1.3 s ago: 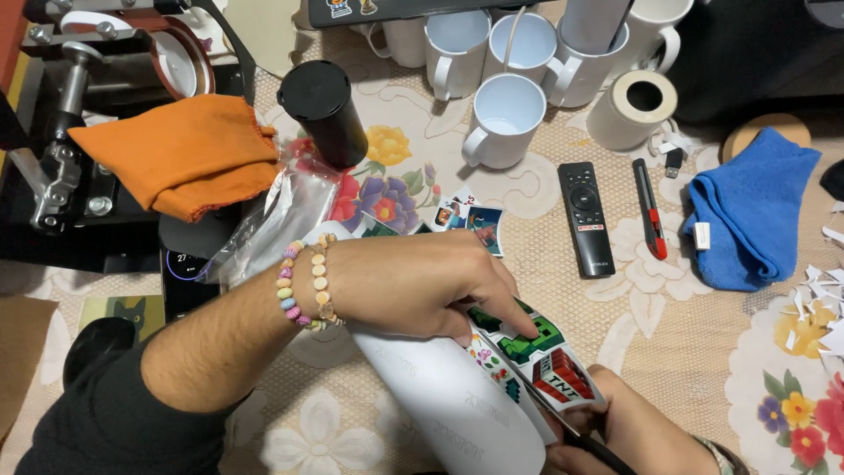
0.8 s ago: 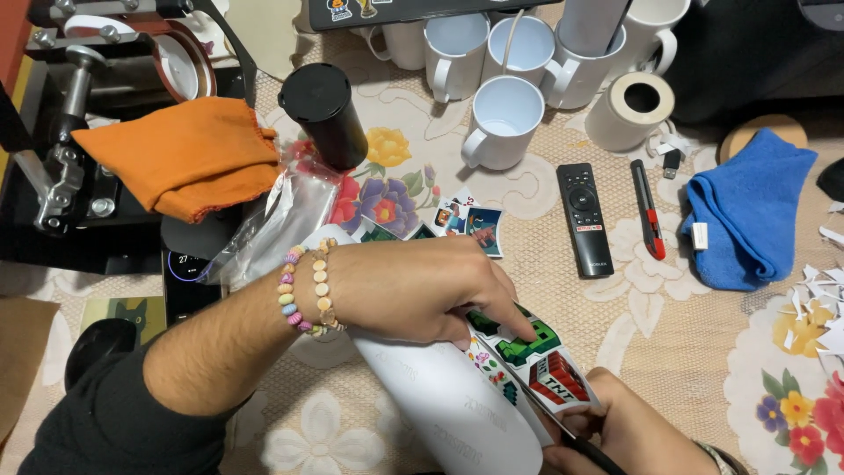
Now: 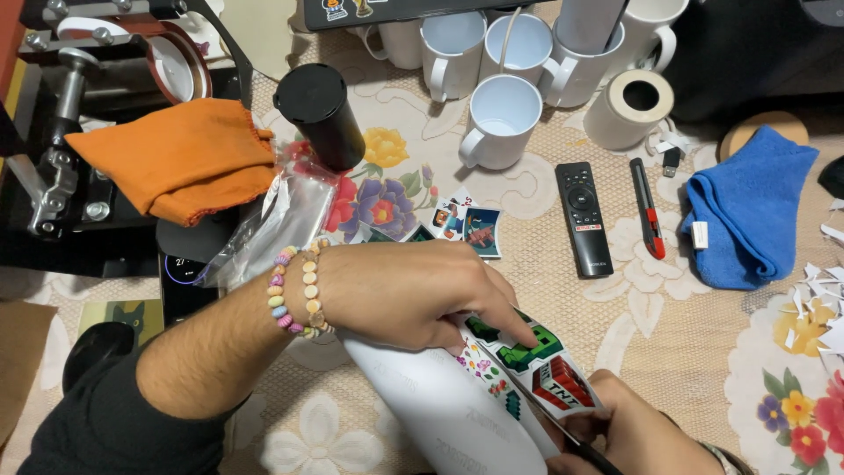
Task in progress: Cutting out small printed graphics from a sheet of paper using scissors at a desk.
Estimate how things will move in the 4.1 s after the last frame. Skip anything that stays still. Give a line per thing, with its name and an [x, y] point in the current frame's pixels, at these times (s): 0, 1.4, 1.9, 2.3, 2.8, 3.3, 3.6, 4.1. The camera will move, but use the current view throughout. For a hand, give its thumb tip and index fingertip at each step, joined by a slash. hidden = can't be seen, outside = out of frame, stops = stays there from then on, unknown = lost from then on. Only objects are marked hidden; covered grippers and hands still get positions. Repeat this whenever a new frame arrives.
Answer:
black-handled scissors: [561, 431] [565, 441] [557, 436] [550, 428] [545, 422] [545, 422] [545, 424] [537, 416]
left hand: [457, 349]/[538, 344] [454, 370]/[536, 359] [448, 363]/[534, 359] [450, 356]/[535, 354] stops
right hand: [553, 462]/[560, 411] [546, 446]/[559, 411] [530, 430]/[518, 401] [530, 422]/[515, 352] [518, 418]/[507, 362] [518, 415]/[508, 347] [516, 414]/[507, 351] [522, 407]/[503, 362]

